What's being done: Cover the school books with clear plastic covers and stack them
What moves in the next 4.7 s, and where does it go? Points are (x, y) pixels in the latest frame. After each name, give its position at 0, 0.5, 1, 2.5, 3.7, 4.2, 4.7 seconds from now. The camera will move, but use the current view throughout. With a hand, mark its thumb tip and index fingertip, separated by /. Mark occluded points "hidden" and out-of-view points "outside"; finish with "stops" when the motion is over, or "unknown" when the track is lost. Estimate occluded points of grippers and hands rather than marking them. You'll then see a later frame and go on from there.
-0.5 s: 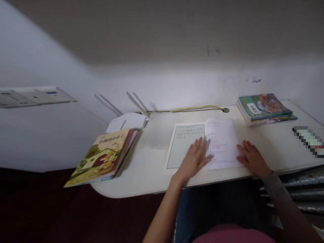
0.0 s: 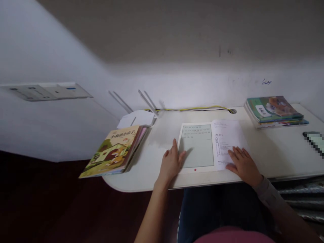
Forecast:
orange Chinese textbook: (212, 146) (214, 145) (216, 146) (220, 144) (238, 139) (237, 147) (236, 150)
clear plastic book cover: (171, 144) (173, 142) (172, 143) (176, 140) (222, 126) (189, 144) (192, 145)
left hand: (184, 152)/(176, 139) (183, 153)/(177, 142) (185, 150)/(181, 143) (188, 155)/(181, 145) (221, 123)/(215, 128) (168, 158)/(166, 157) (224, 163)/(216, 150)
right hand: (227, 166)/(228, 151) (231, 163)/(233, 151) (226, 160)/(228, 146) (220, 161)/(222, 147) (261, 131)/(241, 127) (251, 152)/(244, 143) (262, 147)/(259, 139)

